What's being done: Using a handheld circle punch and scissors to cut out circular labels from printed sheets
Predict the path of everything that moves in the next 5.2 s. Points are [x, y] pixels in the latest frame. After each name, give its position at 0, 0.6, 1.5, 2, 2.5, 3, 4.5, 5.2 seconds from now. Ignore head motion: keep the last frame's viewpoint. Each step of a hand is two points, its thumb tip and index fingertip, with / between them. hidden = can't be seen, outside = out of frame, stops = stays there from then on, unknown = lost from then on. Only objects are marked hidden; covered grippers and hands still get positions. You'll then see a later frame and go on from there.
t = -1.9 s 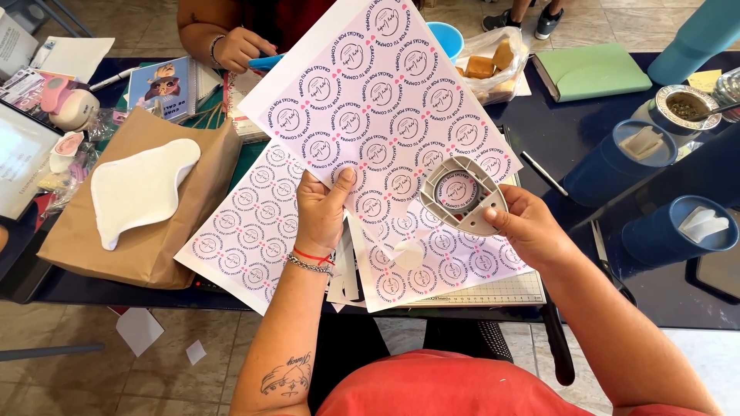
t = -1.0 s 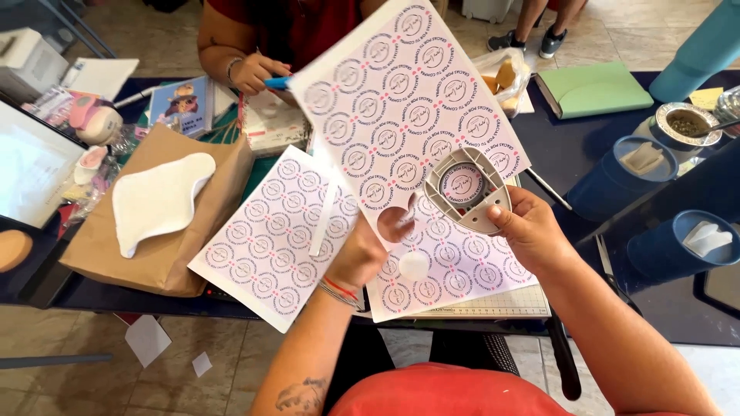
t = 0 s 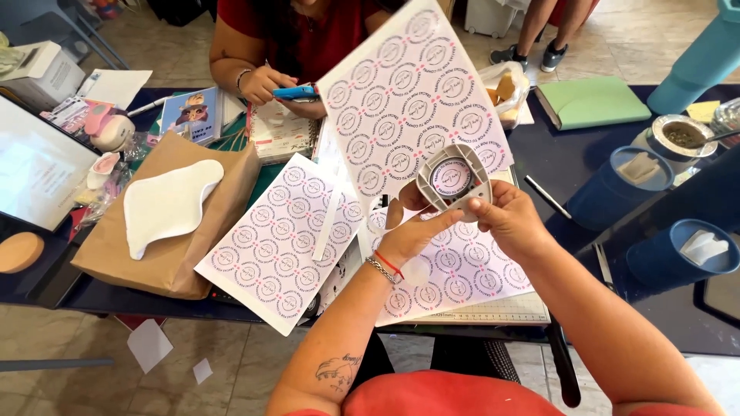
printed sheet of large round labels: [413, 112] [344, 147] [356, 113] [371, 124] [368, 129] [367, 130] stops
pink and grey circle punch: [454, 183] [448, 181] [473, 190] [477, 197] stops
left hand: [450, 228]/[427, 199] [358, 163]/[356, 142] [316, 165]/[318, 159] [329, 178]/[332, 174] [330, 181]/[332, 180] [330, 183]/[331, 178] [328, 179]/[327, 174] [325, 184]/[324, 182]
right hand: [469, 201]/[472, 189] [465, 208]/[484, 165] [495, 202]/[498, 177] [490, 218]/[485, 202] stops

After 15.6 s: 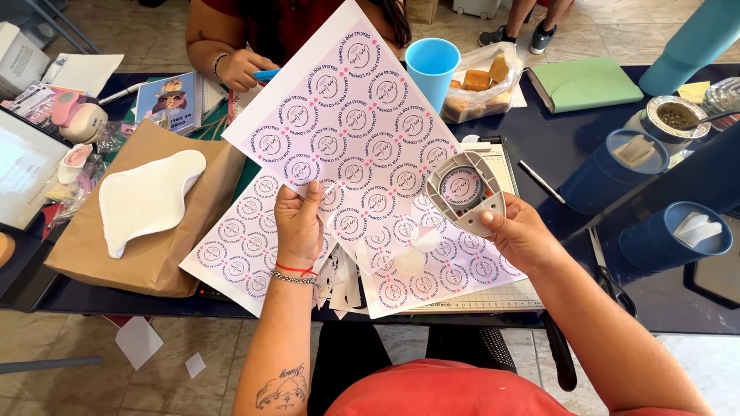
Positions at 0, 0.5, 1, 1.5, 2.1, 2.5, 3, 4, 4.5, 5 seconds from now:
printed sheet of large round labels: [345, 127] [344, 127] [345, 129] [344, 129] [344, 128] [343, 128] [344, 128] [322, 133] [316, 162] [397, 151]
pink and grey circle punch: [465, 193] [463, 193] [463, 192] [464, 192] [464, 191] [464, 193] [462, 193] [472, 123] [473, 131] [471, 130]
left hand: [310, 185]/[308, 177] [310, 185]/[308, 177] [311, 184]/[308, 175] [310, 188]/[308, 181] [310, 187]/[308, 179] [311, 186]/[308, 176] [310, 187]/[307, 177] [458, 159]/[472, 88] [465, 163]/[473, 111] [394, 175]/[406, 106]
right hand: [480, 214]/[475, 197] [477, 214]/[473, 197] [478, 214]/[473, 197] [478, 213]/[473, 197] [477, 213]/[473, 197] [477, 213]/[473, 197] [477, 213]/[474, 196] [471, 151]/[486, 85] [482, 153]/[497, 107] [502, 151]/[513, 108]

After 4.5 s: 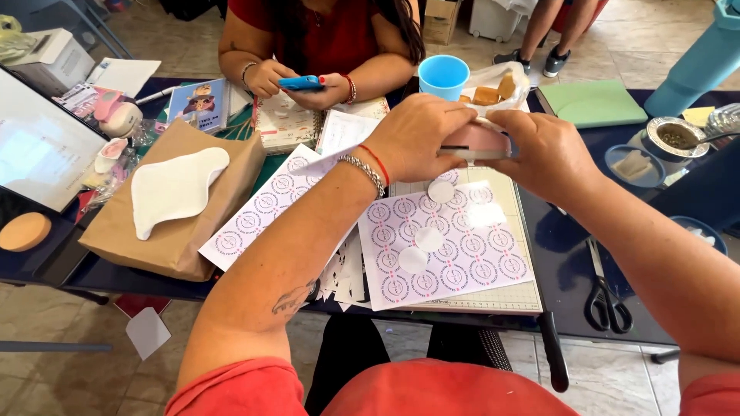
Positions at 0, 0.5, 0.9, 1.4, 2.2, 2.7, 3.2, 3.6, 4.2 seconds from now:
printed sheet of large round labels: [330, 159] [404, 153] [406, 140] [429, 130] [357, 95] [347, 186] [340, 242] [362, 255] [354, 265]
pink and grey circle punch: [475, 140] [473, 139] [503, 118] [543, 117] [661, 212] [594, 240] [555, 243] stops
black-handled scissors: [602, 289] [602, 289] [602, 289] [602, 289] [602, 289] [604, 290] [605, 291] [635, 319] [660, 347]
left hand: [466, 166]/[474, 119] [400, 175]/[414, 113] [376, 142]/[398, 124] [400, 133]/[407, 135] [323, 162]/[320, 145] unknown
right hand: [482, 158]/[496, 117] [500, 157]/[510, 118] [527, 137]/[541, 97] [573, 135]/[582, 89] [634, 259]/[724, 228] [584, 270]/[588, 250] [610, 330]/[618, 324] [639, 352]/[650, 331] [638, 363]/[635, 321]

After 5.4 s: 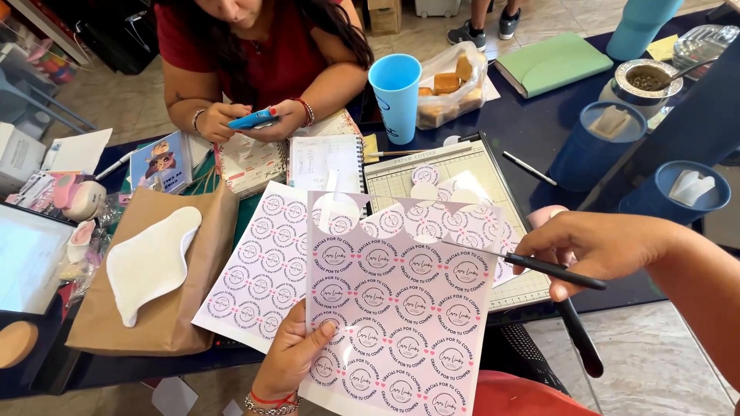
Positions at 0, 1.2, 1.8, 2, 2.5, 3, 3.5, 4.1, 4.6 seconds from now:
printed sheet of large round labels: [395, 306] [407, 323] [408, 325] [405, 323] [368, 312] [333, 319] [339, 318] [343, 314] [355, 313]
black-handled scissors: [520, 261] [521, 262] [519, 259] [512, 255] [459, 232] [390, 230] [385, 239] [391, 239] [366, 236]
left hand: [332, 323]/[336, 290] [345, 323]/[354, 290] [346, 324]/[356, 290] [344, 322]/[355, 287] [302, 321]/[310, 289] [275, 327]/[278, 288] [280, 332]/[291, 296] [285, 332]/[296, 298] [297, 328]/[309, 294]
right hand: [551, 299]/[507, 277] [553, 292]/[514, 286] [545, 288]/[518, 284] [540, 283]/[520, 279] [484, 262]/[468, 255] [409, 254]/[417, 252] [403, 270]/[403, 270] [409, 268]/[405, 269] [396, 275]/[378, 272]

